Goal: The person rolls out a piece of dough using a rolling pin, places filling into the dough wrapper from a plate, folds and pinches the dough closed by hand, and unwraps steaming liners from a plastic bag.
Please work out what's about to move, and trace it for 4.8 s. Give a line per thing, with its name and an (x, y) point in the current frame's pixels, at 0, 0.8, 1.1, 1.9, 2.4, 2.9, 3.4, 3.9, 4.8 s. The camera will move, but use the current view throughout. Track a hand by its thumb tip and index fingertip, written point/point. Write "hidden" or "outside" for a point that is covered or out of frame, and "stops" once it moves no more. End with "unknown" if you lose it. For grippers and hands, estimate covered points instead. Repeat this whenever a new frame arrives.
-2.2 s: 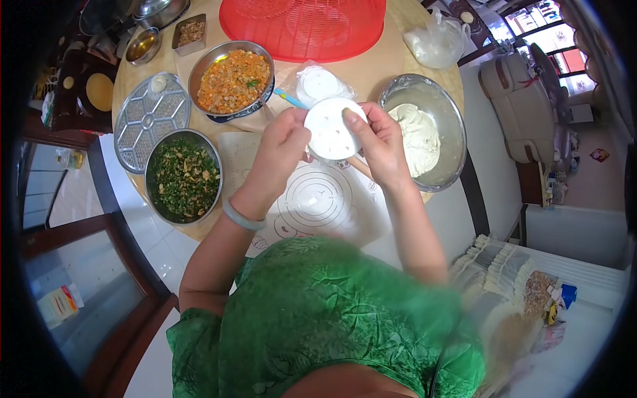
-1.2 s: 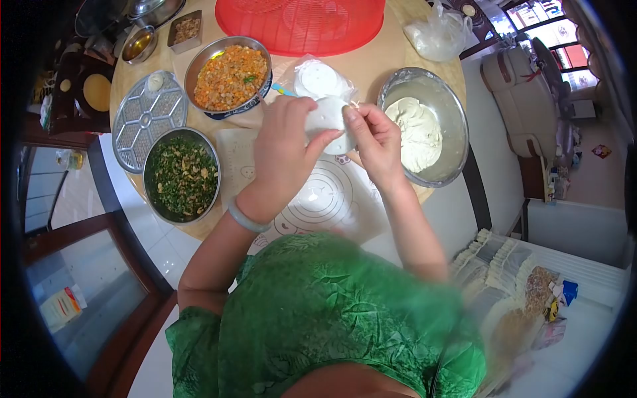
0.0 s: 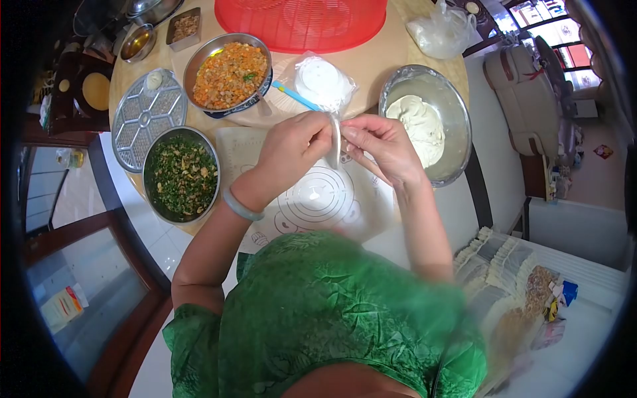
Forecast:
small clear packet of round perforated white steamer liners: (334, 140) hidden hidden (313, 176) (308, 146) (310, 140) (319, 140) (314, 125) (308, 116)
left hand: (329, 135)/(323, 135) (317, 143)/(313, 145) (319, 144)/(319, 140) (313, 156)/(314, 163) (303, 131)/(305, 138) (303, 122)/(302, 126) (314, 123)/(312, 125) (307, 113)/(303, 112) (301, 103)/(296, 103)
right hand: (349, 130)/(341, 130) (328, 125)/(328, 137) (328, 129)/(325, 139) (319, 162)/(315, 166) (312, 132)/(311, 136) (315, 122)/(313, 128) (318, 123)/(316, 129) (317, 115)/(318, 117) (310, 106)/(317, 107)

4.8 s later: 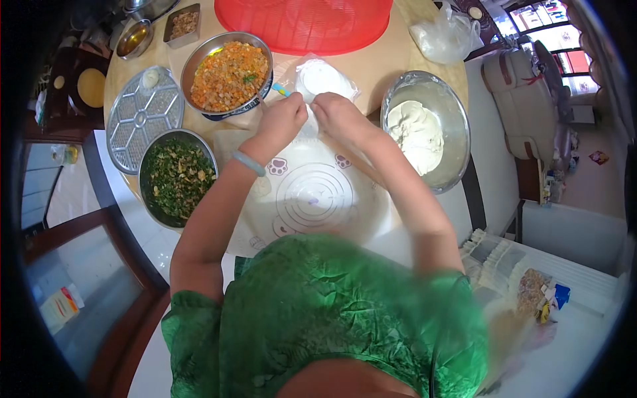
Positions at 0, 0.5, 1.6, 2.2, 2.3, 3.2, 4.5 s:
small clear packet of round perforated white steamer liners: (310, 122) (320, 113) (333, 150) (328, 169) (329, 164) (322, 173) (315, 154)
left hand: (303, 108)/(298, 108) (300, 95)/(302, 101) (300, 129)/(310, 127) (307, 149)/(311, 142) (310, 147)/(309, 138) (315, 153)/(315, 157) (312, 166)/(301, 169)
right hand: (313, 113)/(319, 113) (345, 111)/(337, 116) (361, 147)/(363, 159) (361, 160)/(350, 162) (357, 159)/(350, 161) (327, 165)/(330, 163) (316, 161)/(322, 158)

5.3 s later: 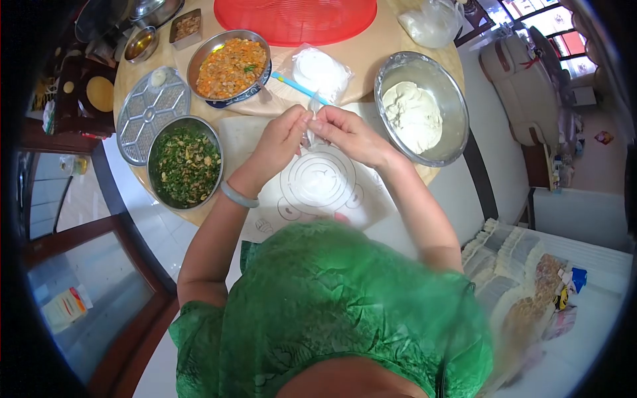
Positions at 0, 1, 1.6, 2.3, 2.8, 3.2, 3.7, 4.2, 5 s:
small clear packet of round perforated white steamer liners: (312, 127) (314, 154) (317, 152) (315, 162) (318, 166) (320, 166) (316, 164) (316, 172) (320, 161)
left hand: (307, 118)/(310, 127) (317, 163)/(313, 163) (315, 158)/(311, 157) (312, 157)/(309, 156) (316, 163)/(313, 160) (315, 163)/(313, 159) (313, 163)/(310, 159) (314, 163)/(311, 161) (309, 158)/(310, 149)
right hand: (313, 125)/(316, 135) (322, 161)/(326, 159) (323, 157)/(325, 152) (321, 162)/(322, 156) (324, 161)/(326, 157) (324, 160)/(321, 151) (321, 165)/(323, 163) (320, 162)/(322, 161) (343, 151)/(334, 145)

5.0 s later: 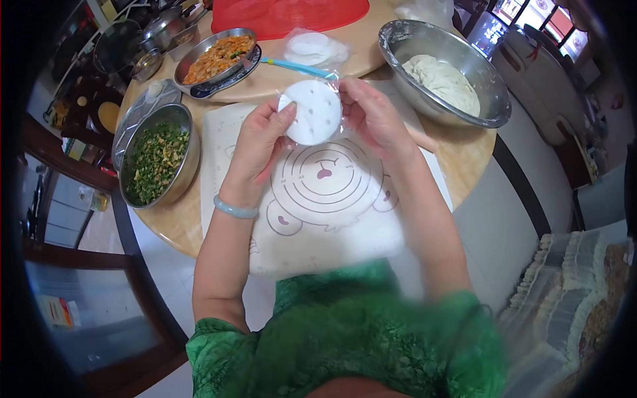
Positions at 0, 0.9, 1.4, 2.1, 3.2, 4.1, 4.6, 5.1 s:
small clear packet of round perforated white steamer liners: (311, 112) (321, 86) (329, 137) (315, 138) (322, 129) (316, 141) (315, 135) (312, 143)
left hand: (291, 104)/(297, 103) (300, 115)/(304, 123) (305, 136)/(308, 141) (308, 125)/(308, 122) (304, 112)/(312, 110) (308, 119)/(316, 120) (303, 114)/(311, 112) (308, 128)/(310, 123)
right hand: (341, 84)/(328, 86) (349, 86)/(342, 83) (338, 99)/(331, 93) (317, 110)/(319, 114) (332, 101)/(328, 99) (330, 109)/(326, 112) (335, 104)/(329, 105) (320, 116)/(319, 115)

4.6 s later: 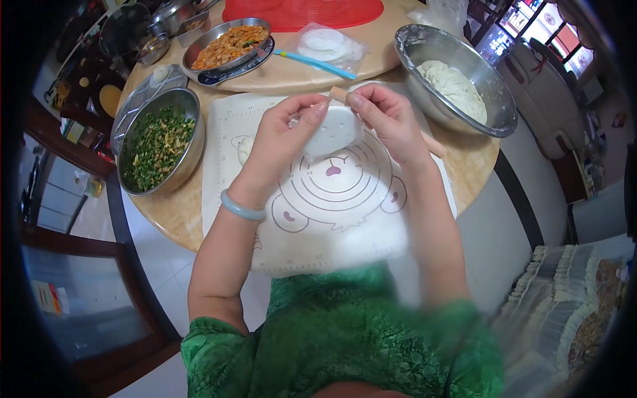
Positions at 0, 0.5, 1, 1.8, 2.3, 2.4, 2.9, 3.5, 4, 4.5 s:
small clear packet of round perforated white steamer liners: (331, 130) (327, 138) (321, 146) (318, 131) (312, 122) (312, 122) (305, 127) (326, 128) (329, 135) (330, 147)
left hand: (322, 107)/(329, 106) (325, 122)/(326, 118) (317, 127)/(320, 122) (311, 110)/(310, 102) (300, 102)/(307, 102) (304, 104)/(308, 103) (301, 100)/(300, 98) (310, 100)/(327, 111) (315, 107)/(323, 120) (327, 120)/(333, 124)
right hand: (355, 100)/(348, 101) (338, 111)/(336, 111) (338, 124)/(338, 122) (325, 103)/(327, 107) (320, 91)/(317, 92) (317, 98)/(316, 99) (312, 104)/(315, 93) (327, 100)/(326, 96) (339, 105)/(335, 101) (333, 119)/(337, 121)

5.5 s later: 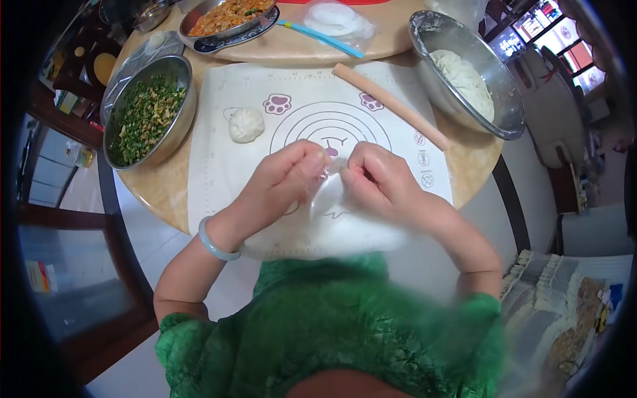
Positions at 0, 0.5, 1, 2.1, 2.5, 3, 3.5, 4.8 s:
small clear packet of round perforated white steamer liners: (327, 191) (326, 140) (330, 125) (331, 134) (349, 112) (339, 119) (341, 117) (353, 107)
left hand: (321, 164)/(328, 167) (314, 113)/(327, 105) (313, 99)/(324, 92) (323, 117)/(330, 108) (326, 117)/(332, 114) (317, 106)/(325, 113) (321, 109)/(327, 115) (340, 113)/(344, 124)
right hand: (348, 178)/(356, 175) (349, 122)/(352, 108) (350, 98)/(352, 92) (354, 96)/(348, 86) (388, 81)/(379, 77) (363, 88)/(357, 84) (363, 85)/(357, 84) (378, 78)/(369, 76)

